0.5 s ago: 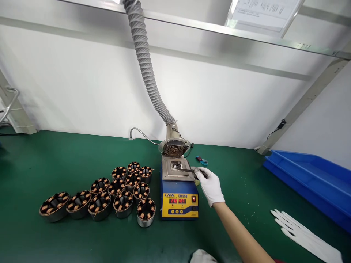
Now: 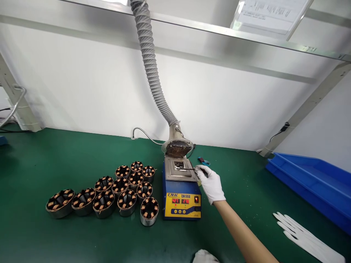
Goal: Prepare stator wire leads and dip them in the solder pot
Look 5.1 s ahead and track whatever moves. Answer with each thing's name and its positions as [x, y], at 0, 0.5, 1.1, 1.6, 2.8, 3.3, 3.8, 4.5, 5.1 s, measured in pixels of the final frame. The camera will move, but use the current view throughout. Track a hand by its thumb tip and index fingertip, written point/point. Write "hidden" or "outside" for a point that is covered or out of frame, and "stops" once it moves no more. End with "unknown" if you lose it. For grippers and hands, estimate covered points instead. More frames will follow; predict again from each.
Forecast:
thin metal scraper: [190, 169] [189, 168] [181, 180] [191, 179] [207, 182] stops
copper-wound stator: [149, 211] [149, 211] [149, 211] [149, 211] [149, 210] outside outside outside outside
right hand: [196, 168]/[194, 168] [196, 167]/[192, 166] [190, 191]/[182, 187] [201, 195]/[191, 189] outside outside outside outside outside

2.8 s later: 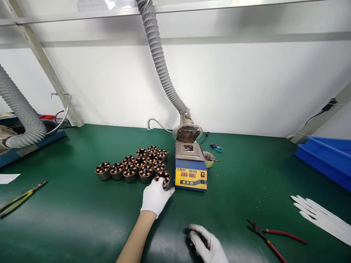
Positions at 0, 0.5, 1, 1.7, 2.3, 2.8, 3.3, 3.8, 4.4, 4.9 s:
copper-wound stator: [163, 180] [181, 244] outside [192, 259] [193, 257] [194, 257] [192, 257] [187, 258] outside outside
left hand: [170, 189]/[164, 184] [180, 262]/[185, 246] [191, 261]/[188, 231] [169, 203]/[172, 209] [168, 201]/[167, 203] [166, 209]/[162, 207] [172, 212]/[169, 213] [167, 214]/[166, 214] [170, 217]/[168, 217] [175, 218]/[171, 215]
right hand: [189, 233]/[186, 231] [189, 229]/[189, 230] [218, 227]/[207, 220] [196, 243]/[175, 244] [198, 236]/[176, 242] [199, 235]/[176, 240] [198, 235]/[176, 250] [185, 261]/[175, 232] outside/[180, 232] outside/[183, 229]

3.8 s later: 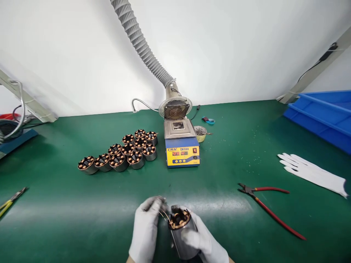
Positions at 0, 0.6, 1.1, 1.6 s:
left hand: [158, 199]/[158, 197] [161, 200]/[161, 199] [167, 200]/[165, 196] [176, 211]/[171, 195]
right hand: [180, 237]/[171, 210] [166, 250]/[177, 206] [168, 246]/[180, 203] [167, 241]/[179, 199]

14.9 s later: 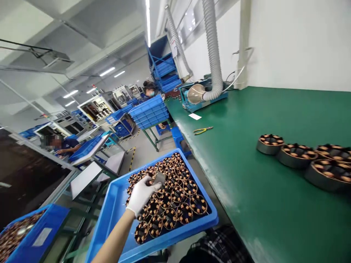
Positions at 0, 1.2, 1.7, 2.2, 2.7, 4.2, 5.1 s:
copper-wound stator: [270, 144] [270, 144] [279, 181] outside outside hidden hidden
left hand: [161, 184]/[158, 183] [274, 161]/[275, 147] [291, 190]/[284, 180] unknown

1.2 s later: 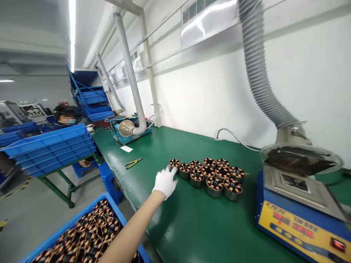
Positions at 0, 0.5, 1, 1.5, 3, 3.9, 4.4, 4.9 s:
copper-wound stator: [174, 166] [181, 193] outside outside outside outside outside outside
left hand: [176, 180]/[175, 170] [185, 198]/[182, 192] outside outside outside outside outside outside

